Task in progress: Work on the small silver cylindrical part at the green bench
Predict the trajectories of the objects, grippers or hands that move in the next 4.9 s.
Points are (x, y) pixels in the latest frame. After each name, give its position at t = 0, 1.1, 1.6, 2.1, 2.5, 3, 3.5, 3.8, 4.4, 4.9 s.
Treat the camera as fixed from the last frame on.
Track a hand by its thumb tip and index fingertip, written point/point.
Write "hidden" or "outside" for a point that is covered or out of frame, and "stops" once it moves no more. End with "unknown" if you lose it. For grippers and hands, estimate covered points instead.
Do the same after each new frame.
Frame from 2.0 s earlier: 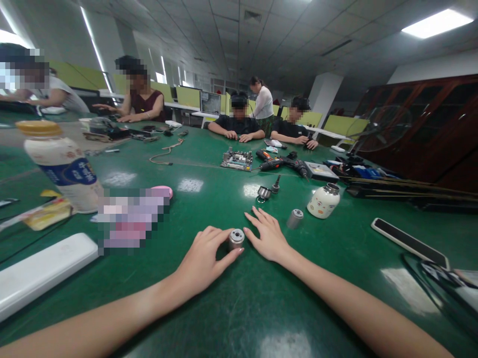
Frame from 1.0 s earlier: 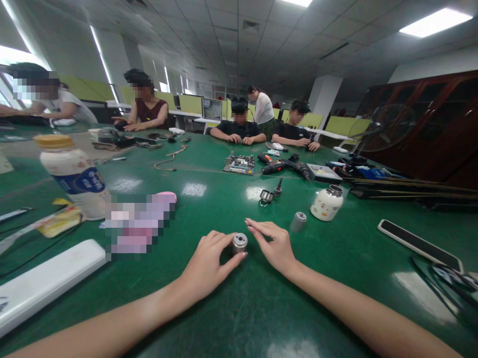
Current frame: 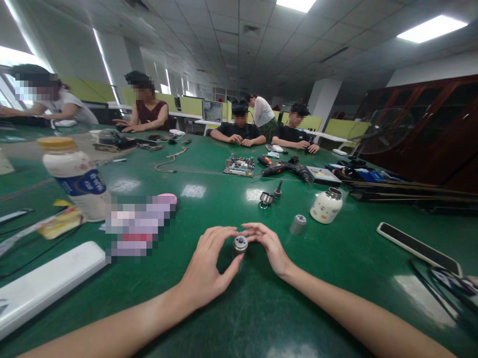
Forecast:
left hand: (237, 255)/(240, 238) (148, 205)/(162, 192) (132, 217)/(165, 200) (134, 236)/(160, 189) (121, 249)/(163, 195) (120, 251)/(163, 197) (134, 249)/(171, 195) (227, 254)/(237, 217) (242, 244)/(246, 239) (223, 234)/(227, 231)
right hand: (256, 237)/(243, 228) (249, 257)/(232, 242) (250, 256)/(232, 242) (249, 257)/(232, 241) (249, 257)/(232, 242) (249, 257)/(232, 241) (249, 257)/(232, 242) (248, 258)/(233, 241) (245, 260)/(232, 245) (236, 260)/(233, 243)

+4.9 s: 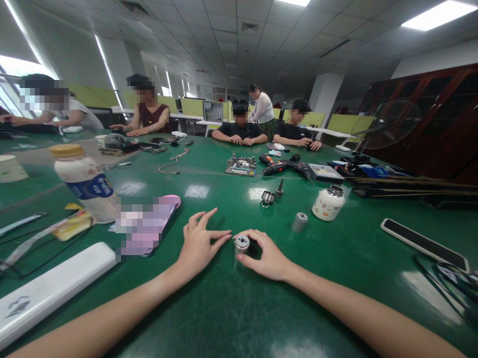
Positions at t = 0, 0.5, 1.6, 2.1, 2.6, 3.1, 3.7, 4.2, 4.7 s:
small silver cylindrical part: (241, 248) (244, 247) (245, 256) (244, 259) stops
left hand: (226, 233)/(230, 230) (244, 245)/(248, 242) (244, 256)/(248, 249) (243, 257)/(248, 253) (213, 254)/(208, 229) (207, 236)/(204, 214) (239, 252)/(243, 251) (220, 241)/(221, 241) (241, 255)/(244, 250)
right hand: (239, 258)/(235, 241) (237, 257)/(236, 246) (241, 264)/(240, 253) (240, 264)/(237, 256) (234, 267)/(241, 260) (234, 267)/(239, 255) stops

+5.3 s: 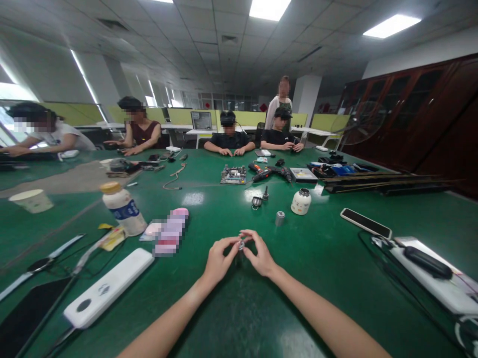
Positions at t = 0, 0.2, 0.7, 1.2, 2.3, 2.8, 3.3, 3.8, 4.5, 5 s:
left hand: (238, 246)/(242, 242) (244, 254)/(242, 240) (244, 255)/(242, 242) (244, 254)/(242, 245) (244, 254)/(242, 243) (244, 255)/(242, 244) (244, 256)/(242, 243) (244, 256)/(243, 243) (242, 256)/(242, 244) (238, 260)/(242, 243)
right hand: (243, 249)/(241, 234) (243, 244)/(239, 240) (257, 234)/(257, 234) (256, 231)/(253, 230) (240, 245)/(237, 241) (253, 234)/(252, 235) (250, 233)/(247, 232) (240, 243)/(238, 243) (240, 250)/(240, 244) (239, 251)/(238, 240)

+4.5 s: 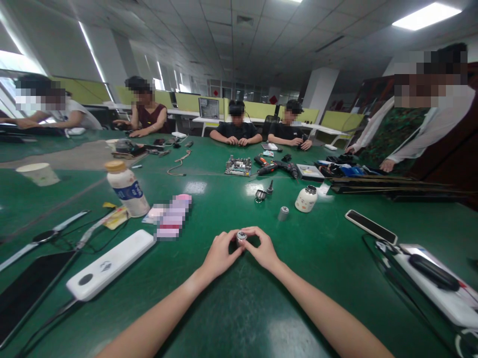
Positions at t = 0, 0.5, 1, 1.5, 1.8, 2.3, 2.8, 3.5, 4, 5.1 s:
small silver cylindrical part: (241, 239) (241, 239) (241, 240) (241, 239) (242, 239) (242, 243) (242, 252) (243, 272) (242, 285) (243, 286)
left hand: (242, 247)/(243, 235) (238, 250)/(243, 234) (207, 218)/(198, 204) (206, 225)/(195, 212) (233, 234)/(235, 218) (242, 237)/(245, 234) (229, 253)/(231, 249) (224, 260)/(225, 255) (239, 280)/(243, 272) (247, 297)/(244, 276)

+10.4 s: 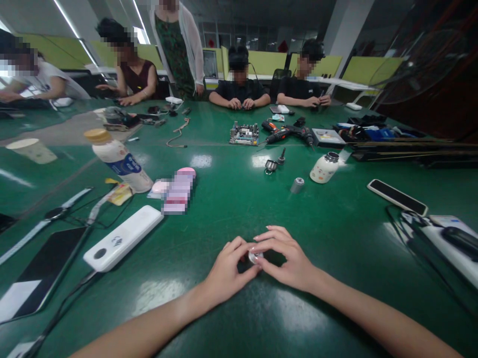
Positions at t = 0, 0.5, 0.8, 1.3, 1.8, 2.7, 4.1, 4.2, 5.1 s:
right hand: (258, 259)/(252, 252) (270, 232)/(270, 228) (270, 232)/(270, 230) (258, 258)/(255, 260) (256, 263)/(259, 254) (268, 233)/(269, 233) (258, 259)/(261, 264) (257, 259)/(261, 264) (268, 236)/(269, 233)

